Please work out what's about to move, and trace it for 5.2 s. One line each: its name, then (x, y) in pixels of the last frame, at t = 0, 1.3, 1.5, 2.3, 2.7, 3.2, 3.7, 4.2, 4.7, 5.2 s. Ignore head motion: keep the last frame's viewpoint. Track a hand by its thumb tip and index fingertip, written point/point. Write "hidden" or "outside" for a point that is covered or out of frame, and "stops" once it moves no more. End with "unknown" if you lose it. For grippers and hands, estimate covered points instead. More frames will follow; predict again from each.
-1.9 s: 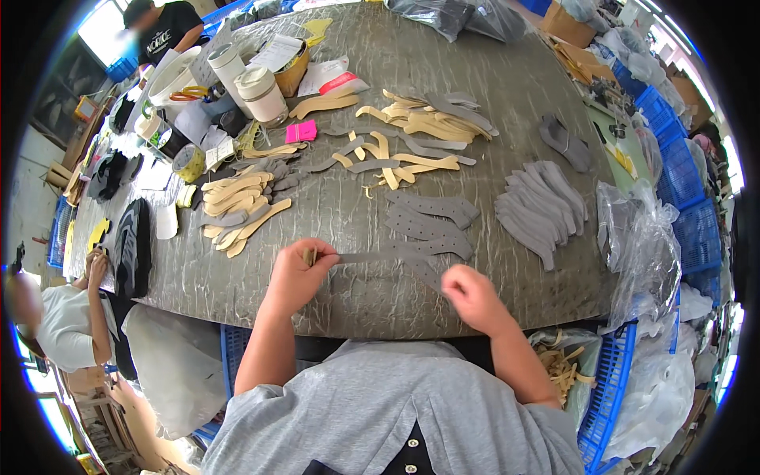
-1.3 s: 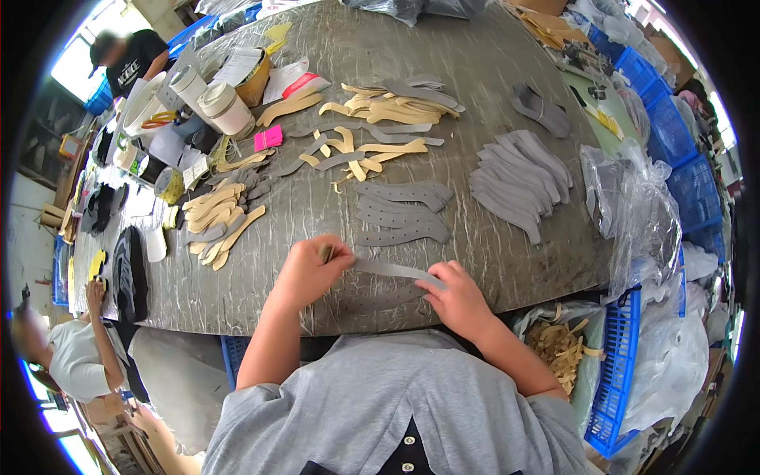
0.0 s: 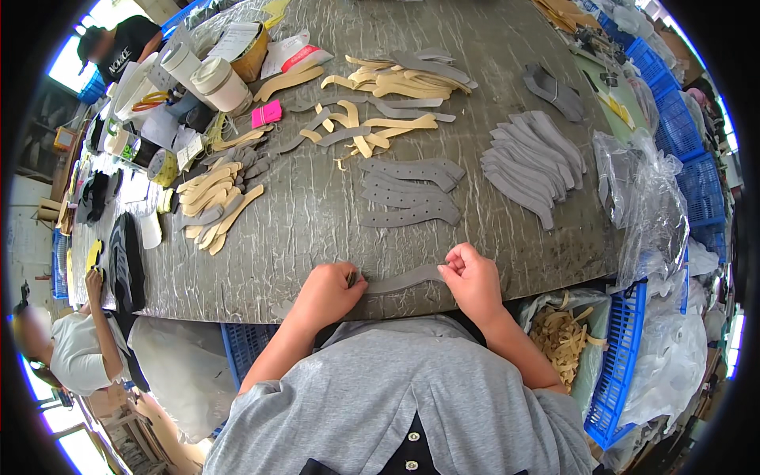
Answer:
bunch of tan-backed grey strips: (351, 279) (363, 274) (349, 245) (310, 270) (317, 278) (309, 239) (341, 217) (351, 211) (359, 213) (368, 216)
tan backing paper scraps: hidden hidden hidden hidden hidden (419, 240) (481, 249) (490, 249) (498, 250) (482, 252)
left hand: (362, 283)/(354, 283) (377, 275)/(375, 268) (370, 245)/(379, 232) (426, 298)/(398, 193) (422, 299)/(401, 199) (400, 245)/(401, 235) (361, 225)/(355, 227) (367, 220)/(360, 221) (367, 217)/(359, 214) (385, 218)/(377, 220)
right hand: (442, 267)/(450, 261) (409, 284)/(403, 269) (477, 222)/(471, 213) (401, 254)/(402, 249) (406, 255)/(404, 256) (427, 235)/(422, 237) (464, 217)/(468, 209) (446, 210)/(454, 205) (445, 216)/(445, 209) (416, 230)/(418, 224)

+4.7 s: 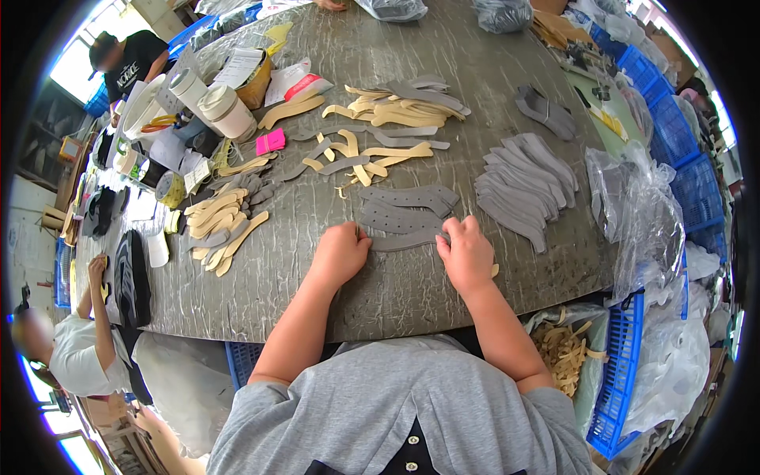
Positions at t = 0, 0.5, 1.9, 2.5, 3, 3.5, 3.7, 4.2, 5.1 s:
bunch of tan-backed grey strips: (359, 238) (368, 241) (329, 305) (315, 271) (339, 250) hidden hidden hidden (338, 297)
tan backing paper scraps: (493, 271) (477, 273) hidden (433, 285) (480, 310) hidden hidden hidden hidden
left hand: (367, 241)/(360, 239) (384, 243)/(376, 245) (419, 322)/(403, 239) (393, 273)/(390, 267) (359, 261)/(351, 261) (360, 253)/(354, 252) (362, 252)/(355, 252) (361, 251)/(352, 247) (439, 318)/(416, 230)
right hand: (441, 239)/(441, 233) (414, 254)/(416, 248) (397, 282)/(394, 283) (442, 254)/(439, 257) (458, 267)/(463, 262) (438, 272)/(444, 267) (438, 272)/(444, 266) (442, 272)/(453, 263) (418, 282)/(417, 279)

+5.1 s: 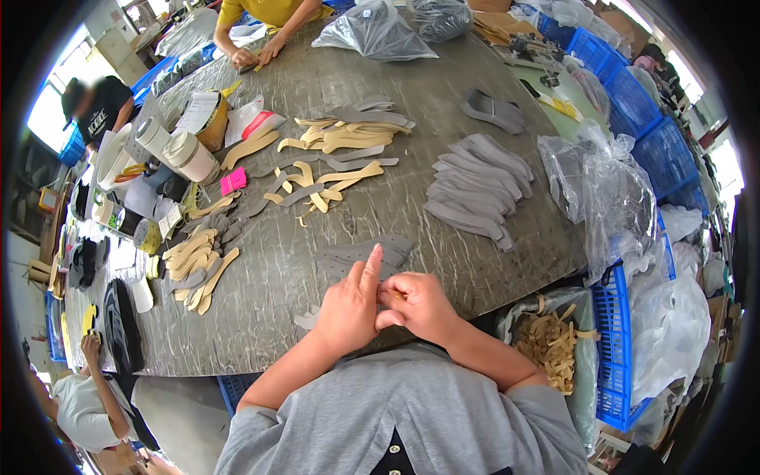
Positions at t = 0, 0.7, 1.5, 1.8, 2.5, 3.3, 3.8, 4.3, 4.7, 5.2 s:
grey curved adhesive strip: hidden hidden (390, 292) (342, 324) (364, 273) (367, 273) (365, 272) (352, 264) (380, 246) hidden
grey perforated shoe piece: hidden hidden hidden (366, 269) (366, 269) (366, 269) (366, 268) (352, 261) (379, 248) hidden
grey curved adhesive strip: hidden hidden (401, 339) (348, 330) (341, 312) (346, 309) (346, 308) (346, 310) (357, 321) (354, 322)
bunch of tan-backed grey strips: (309, 319) (307, 321) hidden hidden (307, 258) hidden hidden hidden hidden (332, 275)
tan backing paper scraps: hidden hidden (397, 304) (471, 260) (422, 297) (421, 296) (445, 285) (411, 274) (406, 292) (399, 317)
left hand: (407, 326)/(372, 247) (405, 335)/(373, 252) (382, 295)/(379, 283) (317, 305)/(311, 302) (322, 270)/(318, 269) (329, 266)/(323, 263) (330, 264)/(325, 262) (328, 263)/(323, 259) (338, 281)/(337, 274) (358, 283)/(355, 278)
right hand: (382, 295)/(382, 293) (379, 297)/(388, 302) (395, 278)/(389, 280) (494, 230)/(496, 230) (403, 278)/(406, 272) (404, 279)/(409, 272) (403, 293)/(385, 280) (360, 285)/(346, 269) (423, 246)/(422, 242) (361, 291)/(359, 293)

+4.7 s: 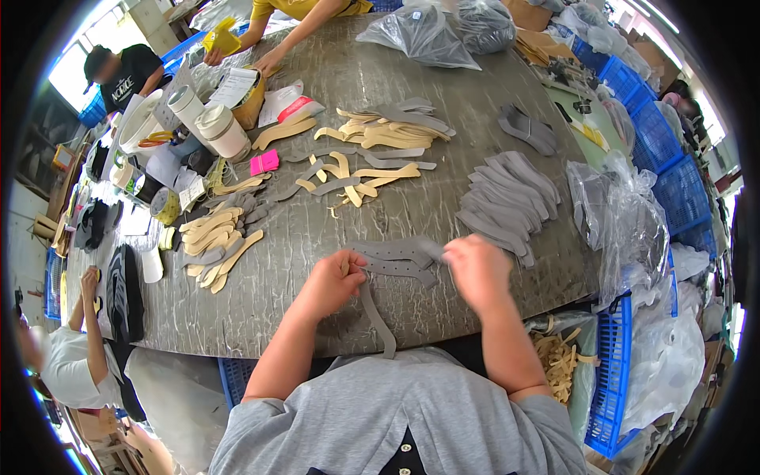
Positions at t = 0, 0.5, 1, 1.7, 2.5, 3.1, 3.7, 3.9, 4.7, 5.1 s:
grey curved adhesive strip: (376, 318) (377, 319) (377, 326) (416, 268) (395, 279) (397, 280) (385, 280) (381, 290) hidden hidden
grey perforated shoe piece: (395, 270) (395, 270) (395, 270) (395, 270) (395, 270) (395, 270) (392, 280) (390, 291) hidden hidden
bunch of tan-backed grey strips: hidden (362, 269) (360, 292) (355, 308) (330, 329) (330, 330) (330, 335) (331, 336) (361, 302) (381, 279)
tan backing paper scraps: (430, 296) (422, 320) (416, 328) hidden hidden hidden hidden hidden hidden hidden
left hand: (363, 276)/(363, 269) (386, 281)/(385, 275) (392, 296)/(394, 286) (372, 253)/(372, 258) (355, 277)/(350, 278) (358, 278)/(353, 281) (358, 275)/(353, 275) (366, 281)/(363, 281) (415, 328)/(385, 232) (390, 291)/(396, 238)
right hand: (452, 253)/(451, 249) (389, 289)/(385, 291) (395, 298)/(389, 295) (547, 353)/(549, 356) (436, 278)/(440, 275) (438, 279)/(441, 276) (396, 293)/(377, 280) (400, 295)/(395, 283) (392, 289)/(394, 285) (393, 283)/(391, 288)

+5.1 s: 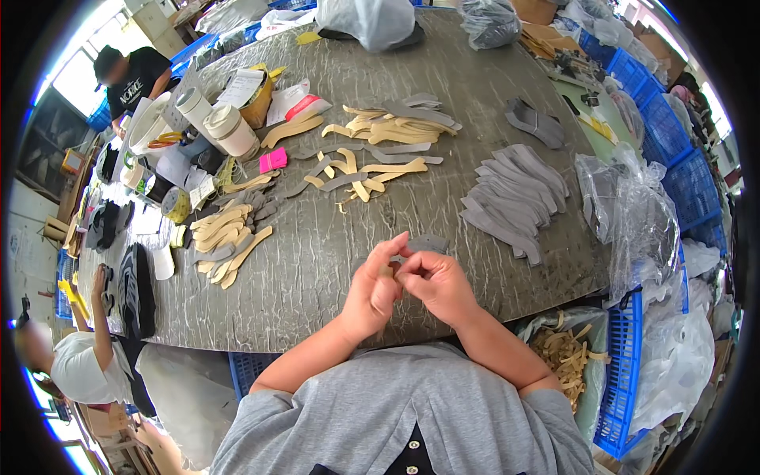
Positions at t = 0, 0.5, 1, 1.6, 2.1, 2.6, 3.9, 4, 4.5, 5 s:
grey curved adhesive strip: hidden hidden (389, 307) (391, 255) (396, 258) (397, 259) (493, 231) (499, 237) stops
grey perforated shoe piece: (400, 259) (400, 259) (400, 259) (400, 259) (400, 259) (397, 261) (493, 233) hidden hidden hidden
bunch of tan-backed grey strips: (386, 273) hidden hidden (312, 257) hidden hidden hidden hidden (328, 314) hidden
left hand: (394, 284)/(401, 232) (420, 313)/(398, 227) (381, 251)/(402, 247) (344, 260)/(340, 261) (357, 263)/(353, 264) (358, 266)/(354, 266) (382, 271)/(385, 240) (404, 288)/(396, 238) (420, 311)/(392, 236) (384, 262)/(384, 256)
right hand: (399, 277)/(396, 282) (401, 286)/(403, 283) (409, 272)/(405, 276) (524, 223)/(527, 223) (432, 250)/(438, 246) (432, 252)/(436, 246) (502, 232)/(504, 224) (464, 254)/(463, 248) (397, 284)/(395, 282) (423, 262)/(420, 262)

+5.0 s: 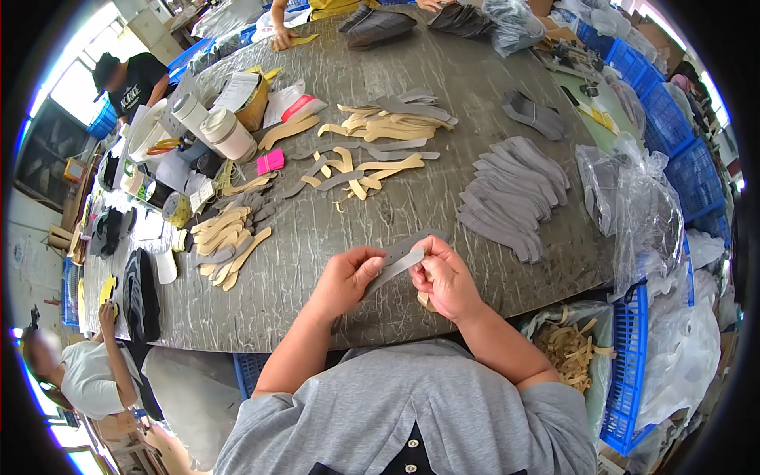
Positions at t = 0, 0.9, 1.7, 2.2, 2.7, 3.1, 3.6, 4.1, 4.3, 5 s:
grey curved adhesive strip: (395, 270) (403, 264) (401, 251) (399, 252) (392, 260) (486, 229) (499, 240) stops
grey perforated shoe piece: (404, 247) (404, 247) (404, 247) (395, 246) (396, 257) (487, 229) hidden hidden hidden hidden
bunch of tan-backed grey strips: hidden hidden hidden hidden hidden hidden (323, 298) (330, 302) (333, 305) (359, 339)
left hand: (383, 260)/(383, 254) (351, 272)/(348, 273) (364, 260)/(359, 261) (364, 262)/(359, 262) (375, 265)/(371, 262) (387, 267)/(386, 253) (414, 325)/(386, 233) (421, 334)/(394, 242) (418, 335)/(390, 239) (382, 265)/(392, 250)
right hand: (421, 259)/(418, 259) (542, 346)/(545, 345) (439, 244)/(446, 239) (433, 250)/(431, 241) (404, 263)/(403, 258) (482, 236)/(484, 230) (388, 289)/(385, 290) (396, 291)/(395, 291) (394, 291)/(393, 291) (411, 272)/(405, 274)

